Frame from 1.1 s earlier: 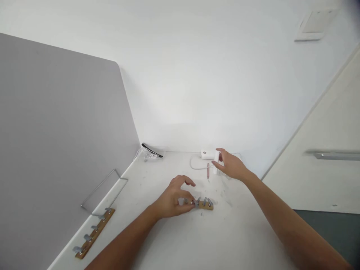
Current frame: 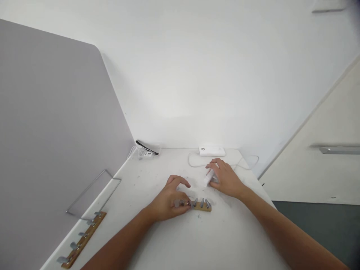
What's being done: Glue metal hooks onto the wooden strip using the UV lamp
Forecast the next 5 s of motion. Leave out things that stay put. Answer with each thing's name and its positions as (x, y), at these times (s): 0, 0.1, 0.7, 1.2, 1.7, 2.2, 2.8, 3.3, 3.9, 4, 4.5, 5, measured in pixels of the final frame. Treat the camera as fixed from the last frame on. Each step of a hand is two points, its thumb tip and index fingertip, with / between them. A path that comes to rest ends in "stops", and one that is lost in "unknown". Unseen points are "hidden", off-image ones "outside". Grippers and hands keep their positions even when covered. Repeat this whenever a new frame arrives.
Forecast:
wooden strip with metal hooks: (196, 206) (196, 206) (197, 206) (197, 206) (197, 206) (197, 206) (196, 206) (197, 206) (196, 206) (197, 206) (196, 207) (200, 213)
left hand: (189, 208)/(190, 207) (189, 208)/(190, 207) (188, 206)/(189, 206) (188, 207)/(190, 206) (187, 207)/(191, 204) (188, 210)/(190, 203) (189, 208)/(190, 203) (189, 206)/(189, 205) (188, 207)/(188, 205) (188, 209)/(188, 205) (184, 212)/(188, 203) (187, 217)/(189, 211)
right hand: (213, 181)/(207, 168) (213, 181)/(208, 170) (211, 185)/(210, 172) (211, 185)/(210, 174) (212, 186)/(210, 174) (211, 185)/(210, 174) (212, 185)/(209, 175) (212, 185)/(209, 175) (212, 185)/(209, 175) (212, 185)/(209, 175) (224, 184)/(212, 165) (232, 194)/(223, 184)

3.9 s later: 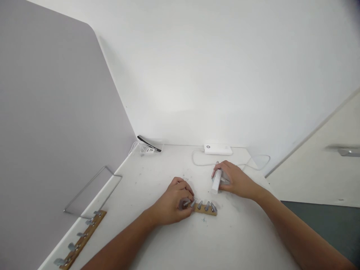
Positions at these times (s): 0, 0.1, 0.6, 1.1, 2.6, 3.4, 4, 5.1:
wooden strip with metal hooks: (201, 208) (202, 209) (201, 210) (205, 217) (262, 198) (261, 186) (266, 193) (268, 197)
left hand: (193, 210)/(193, 208) (193, 212)/(193, 208) (188, 215)/(192, 205) (192, 220)/(193, 214) (204, 203)/(209, 210) (206, 210)/(210, 212) (207, 219)/(210, 211) outside/(223, 239)
right hand: (218, 186)/(215, 175) (218, 186)/(215, 175) (231, 185)/(218, 164) (241, 198)/(230, 185) (269, 209)/(276, 217) (266, 195)/(275, 204) (270, 206)/(286, 217) outside/(229, 237)

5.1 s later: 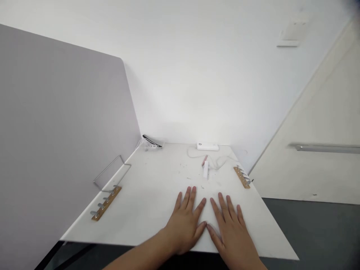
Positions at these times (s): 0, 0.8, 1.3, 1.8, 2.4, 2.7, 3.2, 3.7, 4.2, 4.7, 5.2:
wooden strip with metal hooks: (106, 203) (106, 203) hidden hidden (189, 188) (194, 186) (194, 191) stops
left hand: (208, 225)/(206, 199) (98, 224)/(79, 227) unknown
right hand: (209, 225)/(211, 200) (211, 228)/(212, 202) (211, 228)/(212, 203) (211, 227)/(211, 202) (212, 225)/(211, 200) (212, 224)/(212, 199) (211, 204)/(213, 195) (200, 189)/(197, 177) (199, 188)/(197, 178) stops

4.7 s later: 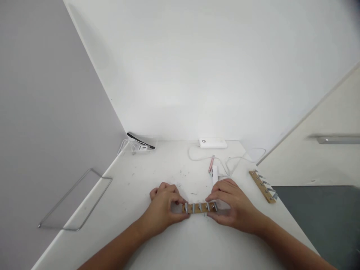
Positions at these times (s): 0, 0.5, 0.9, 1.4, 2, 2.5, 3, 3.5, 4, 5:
right hand: (211, 211)/(209, 202) (211, 211)/(209, 203) (211, 211)/(208, 203) (212, 212)/(209, 205) (212, 212)/(208, 206) (212, 214)/(209, 207) (213, 212)/(208, 205) (212, 211)/(205, 205) (214, 210)/(205, 208) (215, 208)/(212, 206)

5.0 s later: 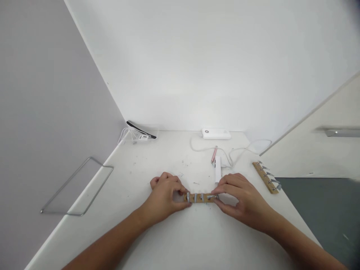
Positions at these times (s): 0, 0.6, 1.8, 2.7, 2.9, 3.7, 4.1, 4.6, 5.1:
left hand: (192, 206)/(188, 200) (194, 209)/(190, 188) (207, 197)/(209, 197) (208, 194)/(210, 199) (207, 194)/(210, 199) (206, 193)/(212, 199) (207, 193)/(210, 203) (206, 194)/(210, 202) (208, 193)/(209, 195)
right hand: (218, 198)/(215, 195) (218, 199)/(215, 192) (220, 197)/(217, 196) (218, 196)/(216, 196) (218, 196)/(215, 196) (218, 196)/(217, 198) (217, 195)/(222, 202) (217, 198)/(219, 202) (232, 184)/(226, 178)

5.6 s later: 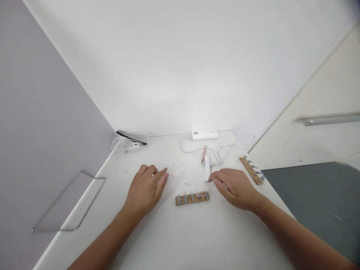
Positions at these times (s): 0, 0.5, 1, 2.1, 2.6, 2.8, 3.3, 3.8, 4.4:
left hand: (165, 176)/(168, 171) (162, 179)/(165, 172) (170, 202)/(161, 197) (162, 182)/(160, 163) (172, 210)/(167, 185) (172, 216)/(166, 189) (176, 211)/(177, 196) (176, 206)/(175, 202) (178, 212)/(175, 205)
right hand: (216, 181)/(212, 182) (214, 186)/(206, 181) (204, 178)/(196, 173) (193, 173)/(190, 177) (192, 175)/(189, 169) (193, 173)/(191, 171) (212, 169)/(206, 163) (217, 195)/(209, 186) (200, 199)/(202, 193)

